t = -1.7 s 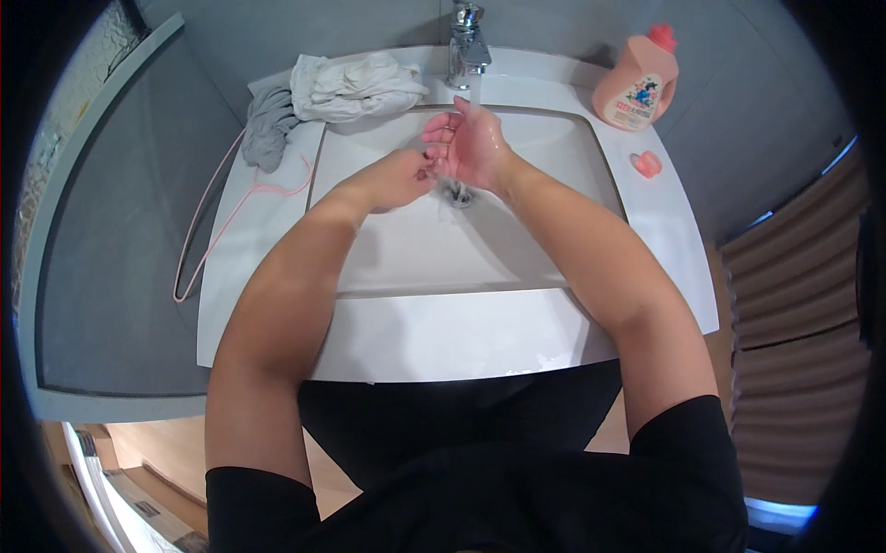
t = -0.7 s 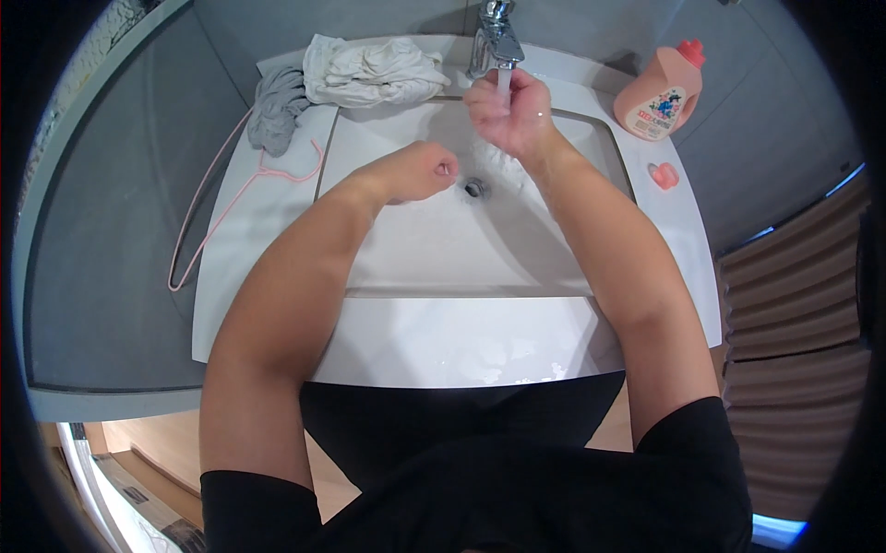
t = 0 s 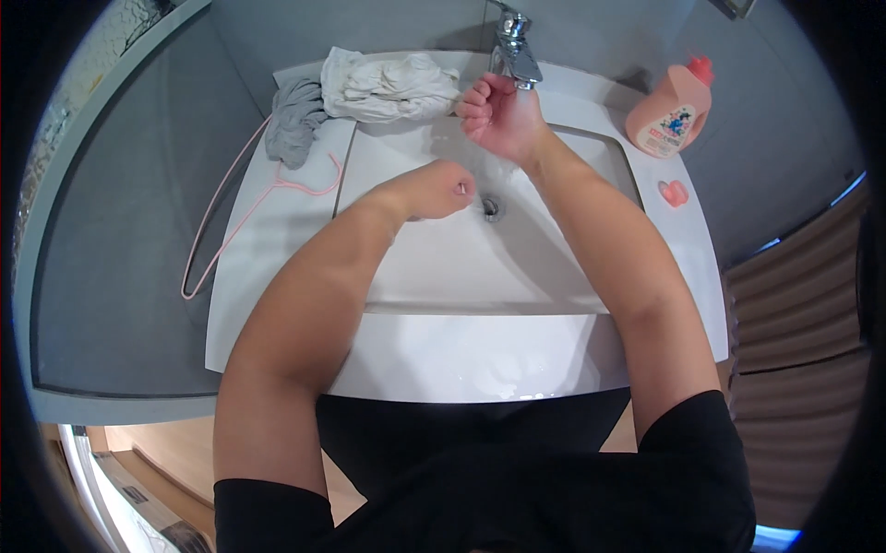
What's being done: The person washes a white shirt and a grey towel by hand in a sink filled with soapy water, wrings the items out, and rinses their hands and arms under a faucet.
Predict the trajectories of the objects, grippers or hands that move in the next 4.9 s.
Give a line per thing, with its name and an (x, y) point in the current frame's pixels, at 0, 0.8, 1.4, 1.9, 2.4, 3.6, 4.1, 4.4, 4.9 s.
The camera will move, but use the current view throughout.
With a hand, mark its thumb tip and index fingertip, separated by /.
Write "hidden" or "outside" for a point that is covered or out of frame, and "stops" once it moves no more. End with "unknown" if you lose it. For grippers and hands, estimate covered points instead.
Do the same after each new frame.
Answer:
left hand: (467, 202)/(466, 201) (473, 208)/(473, 203) (478, 211)/(479, 203) (478, 212)/(480, 203) (473, 214)/(478, 207) (494, 203)/(494, 199) (555, 171)/(546, 185) (560, 136)/(560, 168) (588, 90)/(601, 134)
right hand: (487, 78)/(491, 94) (419, 73)/(434, 92) (403, 84)/(421, 99) (408, 86)/(419, 101) (457, 134)/(475, 150) (553, 145)/(554, 139) (545, 135)/(547, 129) (553, 126)/(554, 127) (580, 90)/(565, 103)

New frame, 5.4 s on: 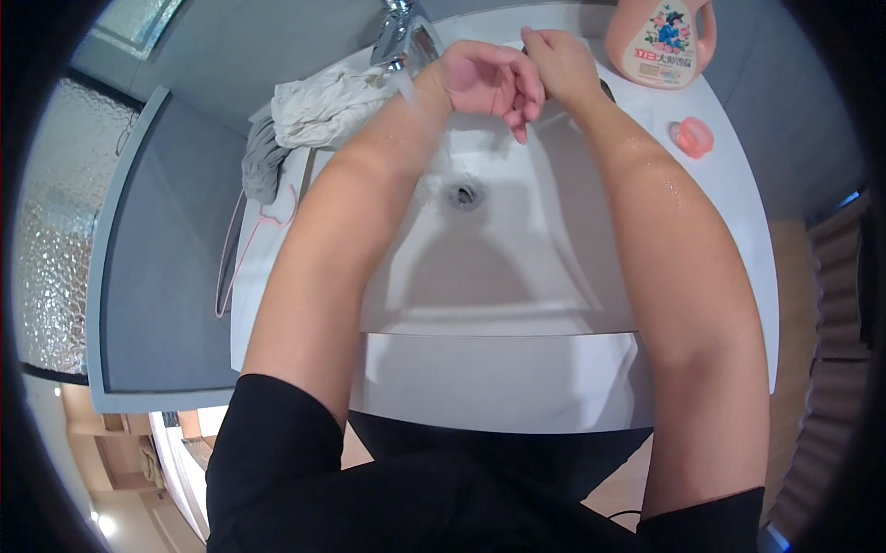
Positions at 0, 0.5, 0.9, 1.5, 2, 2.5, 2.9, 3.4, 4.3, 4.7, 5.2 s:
left hand: (499, 51)/(530, 96) (477, 134)/(480, 136) (452, 172)/(455, 166) (491, 150)/(470, 143) (463, 179)/(457, 178) (480, 156)/(447, 144) (479, 151)/(459, 138) (489, 157)/(476, 136) (389, 164)/(379, 169) (384, 130)/(397, 160) (428, 63)/(462, 71)
right hand: (526, 32)/(527, 57) (526, 32)/(529, 62) (523, 34)/(528, 63) (524, 37)/(524, 62) (524, 37)/(526, 63) (525, 37)/(525, 60) (522, 38)/(525, 61) (520, 38)/(528, 63) (454, 103)/(453, 116) (430, 109)/(436, 134) (461, 80)/(433, 75)

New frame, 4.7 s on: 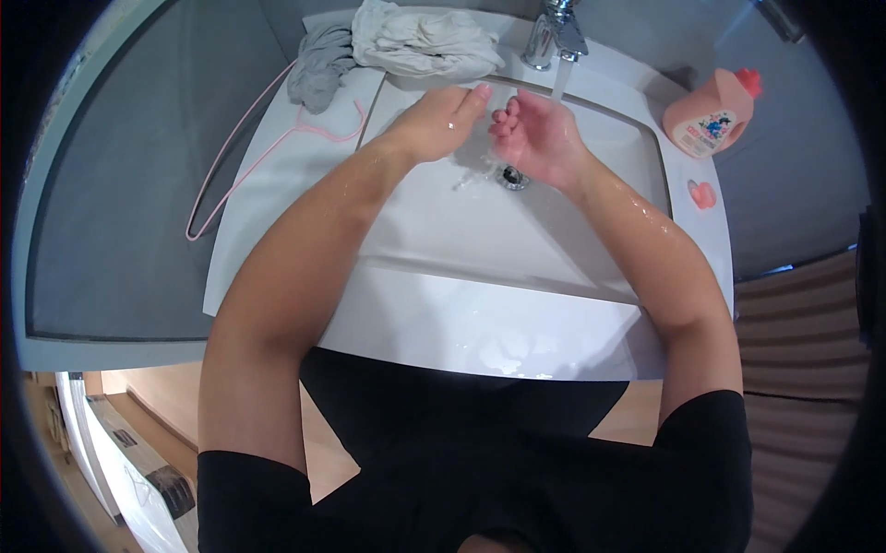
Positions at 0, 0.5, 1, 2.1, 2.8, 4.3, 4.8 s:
left hand: (490, 93)/(470, 123) (552, 60)/(570, 80) (540, 82)/(542, 89) (566, 100)/(562, 90) (571, 94)/(562, 89) (554, 130)/(609, 159) (576, 117)/(599, 149)
right hand: (521, 94)/(529, 117) (564, 86)/(550, 71) (542, 92)/(525, 84) (582, 93)/(525, 83) (538, 120)/(465, 127) (478, 125)/(506, 141) (494, 125)/(504, 141)

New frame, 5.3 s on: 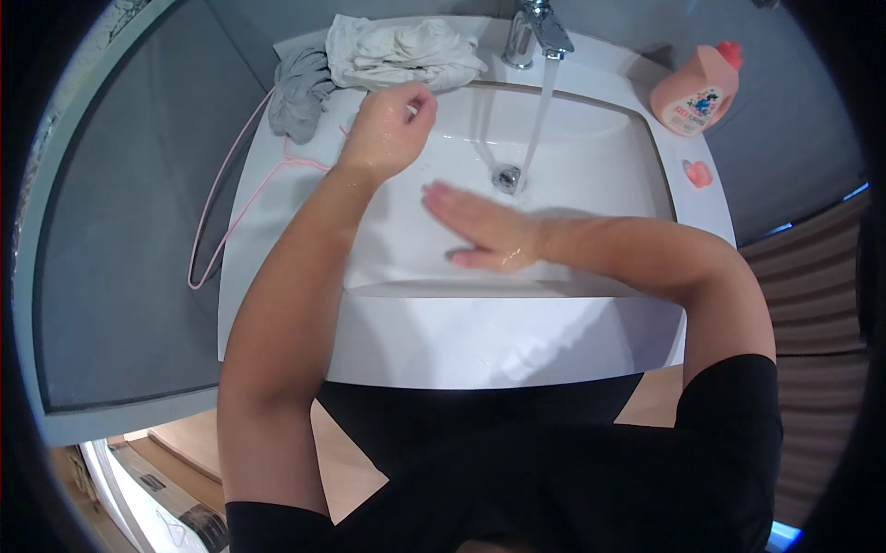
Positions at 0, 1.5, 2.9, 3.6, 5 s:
left hand: (435, 110)/(431, 112) (439, 108)/(439, 104) (447, 114)/(447, 113) (453, 110)/(453, 109) (462, 143)/(462, 146)
right hand: (457, 252)/(433, 196) (548, 274)/(524, 239) (457, 165)/(468, 172) (581, 128)/(575, 134) (478, 112)/(476, 123)

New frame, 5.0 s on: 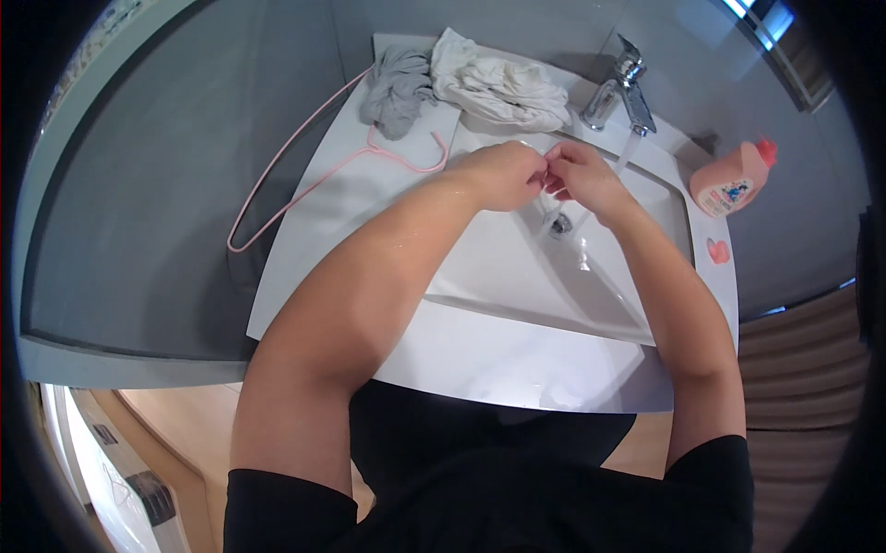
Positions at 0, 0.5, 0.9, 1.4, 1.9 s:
white shirt: (498, 87) (498, 87) (493, 71) (550, 154) (553, 214)
left hand: (532, 183)/(528, 185) (524, 206)/(520, 201) (522, 207)/(516, 202) (523, 198)/(519, 175) (518, 220)/(544, 189)
right hand: (550, 158)/(544, 167) (518, 109)/(525, 69) (510, 96)/(529, 54) (598, 188)/(622, 164) (605, 200)/(610, 186)

